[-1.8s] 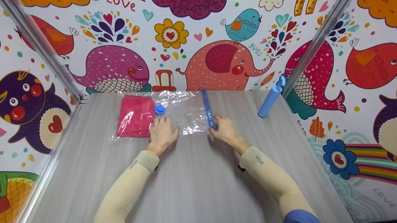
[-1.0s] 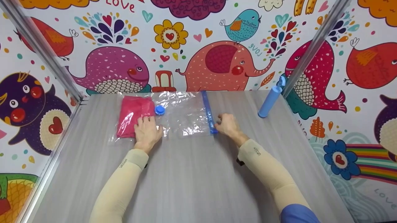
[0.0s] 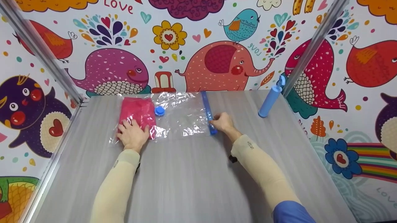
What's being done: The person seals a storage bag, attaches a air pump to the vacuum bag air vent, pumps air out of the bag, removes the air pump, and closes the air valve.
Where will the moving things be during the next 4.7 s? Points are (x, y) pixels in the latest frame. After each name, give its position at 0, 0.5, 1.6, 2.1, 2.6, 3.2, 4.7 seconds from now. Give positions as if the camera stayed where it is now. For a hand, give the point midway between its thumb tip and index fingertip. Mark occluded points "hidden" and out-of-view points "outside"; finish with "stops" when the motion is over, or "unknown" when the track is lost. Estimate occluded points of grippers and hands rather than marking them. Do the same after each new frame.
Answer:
clear vacuum bag with red cloth: (164, 116) (164, 117) (162, 119) (161, 121) (161, 121) (160, 122) (160, 125)
round blue valve cap: (159, 110) (159, 111) (159, 114) (159, 115) (158, 115) (158, 117) (162, 121)
small blue sealing clip: (213, 133) (212, 135) (205, 143) (203, 143) (200, 144) (193, 143) (187, 141)
left hand: (139, 126) (138, 127) (144, 127) (178, 134) (196, 143) (193, 141) (188, 141)
right hand: (212, 123) (211, 125) (208, 133) (207, 134) (204, 133) (201, 135) (187, 142)

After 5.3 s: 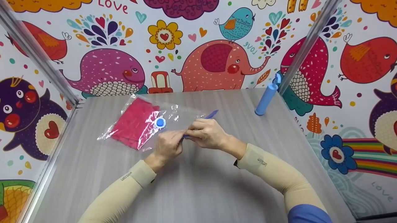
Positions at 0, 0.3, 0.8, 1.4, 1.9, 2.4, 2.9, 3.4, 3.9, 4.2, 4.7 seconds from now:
right hand: (185, 138) (187, 135) (188, 135) (190, 134) (192, 133) (195, 131) (196, 130) (198, 129) (200, 129) stops

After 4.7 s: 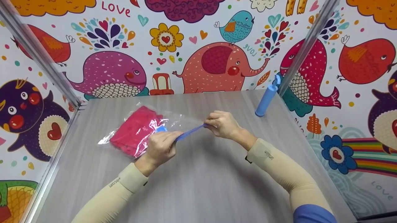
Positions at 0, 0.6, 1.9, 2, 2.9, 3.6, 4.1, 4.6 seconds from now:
left hand: (179, 137) (179, 138) (174, 133) (174, 133) (174, 134) (180, 135) (187, 139) (197, 149)
right hand: (203, 128) (207, 126) (214, 122) (214, 122) (218, 122) (219, 127) (209, 131) (210, 133)

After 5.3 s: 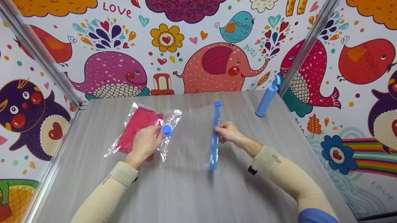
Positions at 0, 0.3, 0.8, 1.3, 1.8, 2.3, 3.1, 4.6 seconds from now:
clear vacuum bag with red cloth: (171, 135) (171, 135) (171, 135) (173, 135) (176, 137) (179, 141) stops
round blue valve cap: (167, 129) (166, 130) (167, 130) (168, 129) (171, 132) (174, 136) stops
small blue sealing clip: (218, 104) (217, 104) (217, 105) (218, 104) (219, 104) (220, 107) (221, 114) (221, 114)
left hand: (163, 133) (144, 129) (127, 133) (129, 141) (132, 150) (136, 158) (139, 146) (172, 142)
right hand: (214, 135) (214, 136) (215, 137) (218, 135) (222, 132) (225, 132) (225, 132) (176, 142)

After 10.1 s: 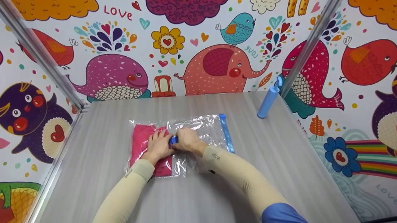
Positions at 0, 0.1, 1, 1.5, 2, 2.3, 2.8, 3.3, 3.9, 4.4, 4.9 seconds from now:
round blue valve cap: (174, 140) (174, 140) (174, 140) (175, 140) (178, 136) (186, 133) (195, 129) (203, 125) (214, 122) (224, 122) (235, 123)
right hand: (176, 146) (176, 146) (175, 146) (176, 146) (178, 142) (184, 140) (193, 135) (200, 130) (212, 126) (223, 126) (233, 126)

